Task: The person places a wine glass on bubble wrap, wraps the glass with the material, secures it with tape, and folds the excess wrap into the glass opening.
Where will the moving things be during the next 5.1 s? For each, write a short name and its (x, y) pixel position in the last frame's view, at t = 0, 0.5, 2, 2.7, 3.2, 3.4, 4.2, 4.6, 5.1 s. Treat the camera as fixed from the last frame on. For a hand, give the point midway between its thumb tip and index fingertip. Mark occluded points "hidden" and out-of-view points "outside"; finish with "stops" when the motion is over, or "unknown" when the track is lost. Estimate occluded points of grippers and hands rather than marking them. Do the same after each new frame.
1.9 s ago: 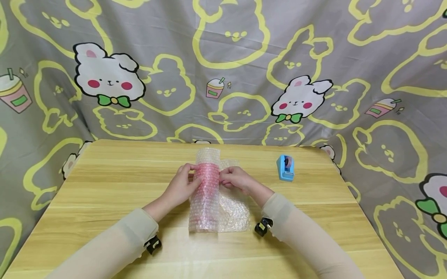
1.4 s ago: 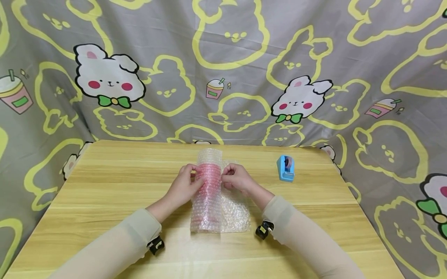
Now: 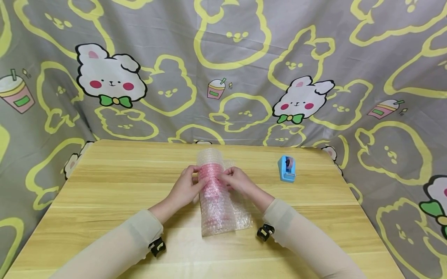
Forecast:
left hand: (204, 174) (205, 172) (206, 173) (213, 173) (210, 171) stops

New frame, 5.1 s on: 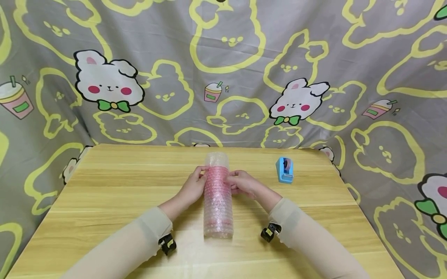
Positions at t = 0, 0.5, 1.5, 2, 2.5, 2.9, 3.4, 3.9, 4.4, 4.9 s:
left hand: (208, 172) (207, 178) (204, 177) (206, 179) stops

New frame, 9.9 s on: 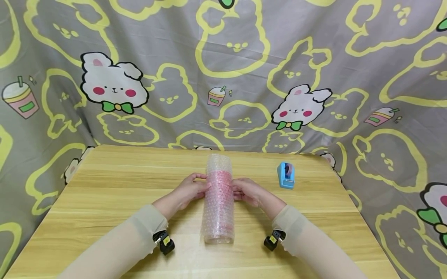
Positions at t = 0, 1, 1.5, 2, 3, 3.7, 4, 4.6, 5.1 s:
right hand: (228, 187) (229, 187) (229, 187) (228, 185) (230, 185) (230, 185) (230, 185) (232, 184) (248, 184)

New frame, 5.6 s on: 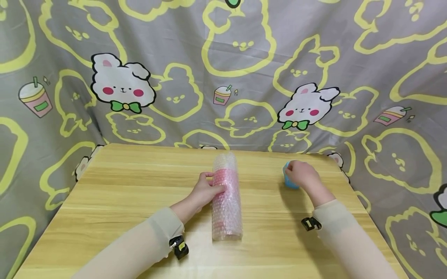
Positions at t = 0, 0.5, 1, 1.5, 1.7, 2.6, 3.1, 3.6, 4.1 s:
blue tape dispenser: (290, 176) (292, 174) (292, 174) (292, 174) (291, 174) (288, 170) (282, 172) (281, 172) (285, 170)
right hand: (289, 174) (301, 175) (301, 176) (299, 178) (298, 178) (299, 174) (297, 175) stops

